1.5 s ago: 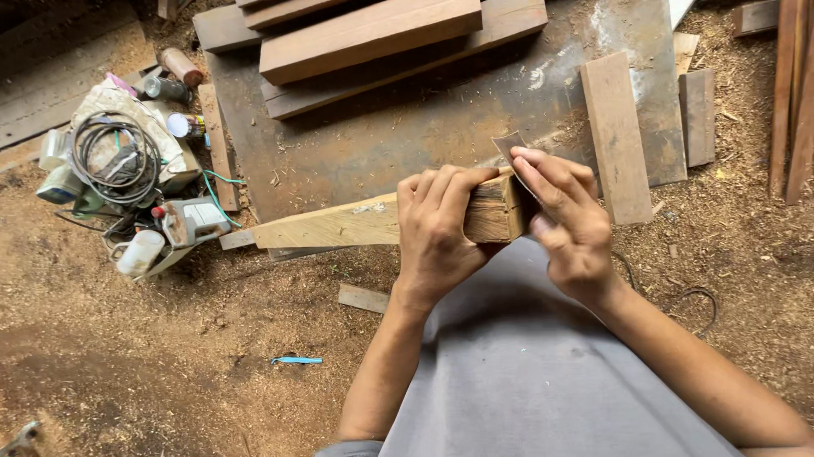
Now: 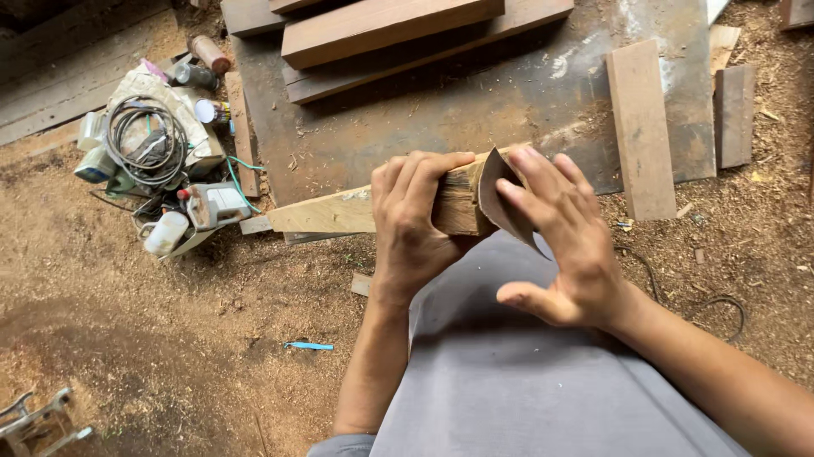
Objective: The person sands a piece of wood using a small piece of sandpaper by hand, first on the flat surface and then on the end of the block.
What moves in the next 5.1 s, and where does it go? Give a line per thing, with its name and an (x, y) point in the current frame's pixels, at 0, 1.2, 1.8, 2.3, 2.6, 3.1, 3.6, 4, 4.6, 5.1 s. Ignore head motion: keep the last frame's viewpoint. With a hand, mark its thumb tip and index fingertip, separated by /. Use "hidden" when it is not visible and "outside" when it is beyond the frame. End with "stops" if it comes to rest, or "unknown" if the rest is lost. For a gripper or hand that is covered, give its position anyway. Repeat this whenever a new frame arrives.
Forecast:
long pale wooden beam: (388, 207) (380, 213) (383, 211) (387, 213) (385, 213) (389, 213) (389, 211) (386, 215) (391, 220) (392, 224)
small brown sandpaper sheet: (505, 202) (514, 209) (514, 202) (502, 207) (510, 203) (507, 211) (515, 200) (514, 205) (538, 199) (520, 222)
left hand: (492, 206)/(463, 157) (512, 228)/(477, 173) (509, 221)/(475, 167) (494, 218)/(462, 165) (494, 216)/(461, 162) (503, 221)/(467, 166) (507, 229)/(467, 172) (504, 230)/(463, 173) (515, 236)/(480, 180) (510, 240)/(483, 189)
right hand: (497, 281)/(509, 184) (530, 263)/(492, 157) (524, 251)/(487, 143) (500, 261)/(475, 146) (504, 271)/(481, 155) (486, 274)/(476, 151) (500, 259)/(473, 145) (496, 266)/(472, 154) (512, 257)/(488, 156) (518, 281)/(489, 180)

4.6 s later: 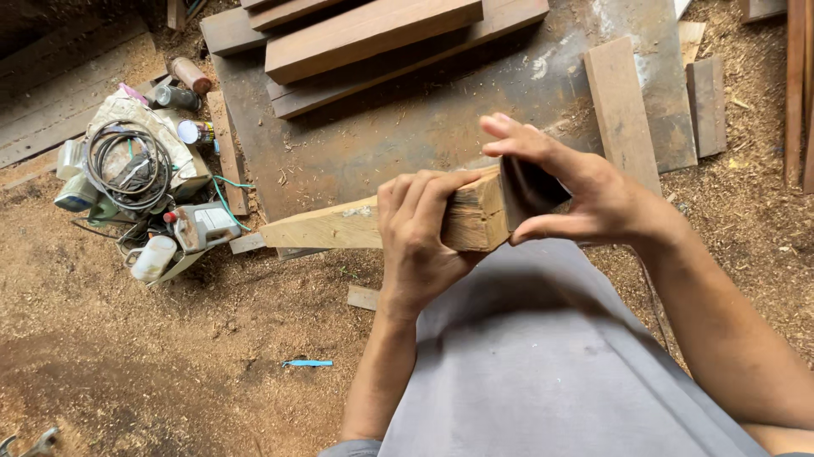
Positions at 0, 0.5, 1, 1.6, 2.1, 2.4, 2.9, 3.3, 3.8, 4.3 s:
long pale wooden beam: (385, 220) (387, 223) (389, 226) (390, 223) (390, 216) (390, 217) (387, 214) (391, 215) (403, 212) (418, 190)
small brown sandpaper sheet: (529, 190) (513, 214) (528, 187) (549, 174) (546, 161) (540, 155) (534, 159) (512, 169) (538, 204) (563, 167)
left hand: (509, 228)/(472, 175) (504, 234)/(475, 184) (511, 243)/(484, 191) (510, 238)/(485, 187) (504, 225)/(472, 173) (509, 226)/(475, 173) (516, 234)/(475, 174) (518, 227)/(482, 173) (524, 214)/(510, 164) (542, 184)/(534, 133)
right hand: (507, 250)/(478, 150) (515, 273)/(481, 174) (528, 236)/(469, 154) (582, 186)/(501, 142) (583, 174)/(515, 122) (581, 152)/(504, 123) (577, 147)/(490, 133) (519, 185)/(484, 125) (537, 230)/(519, 169) (542, 203)/(552, 124)

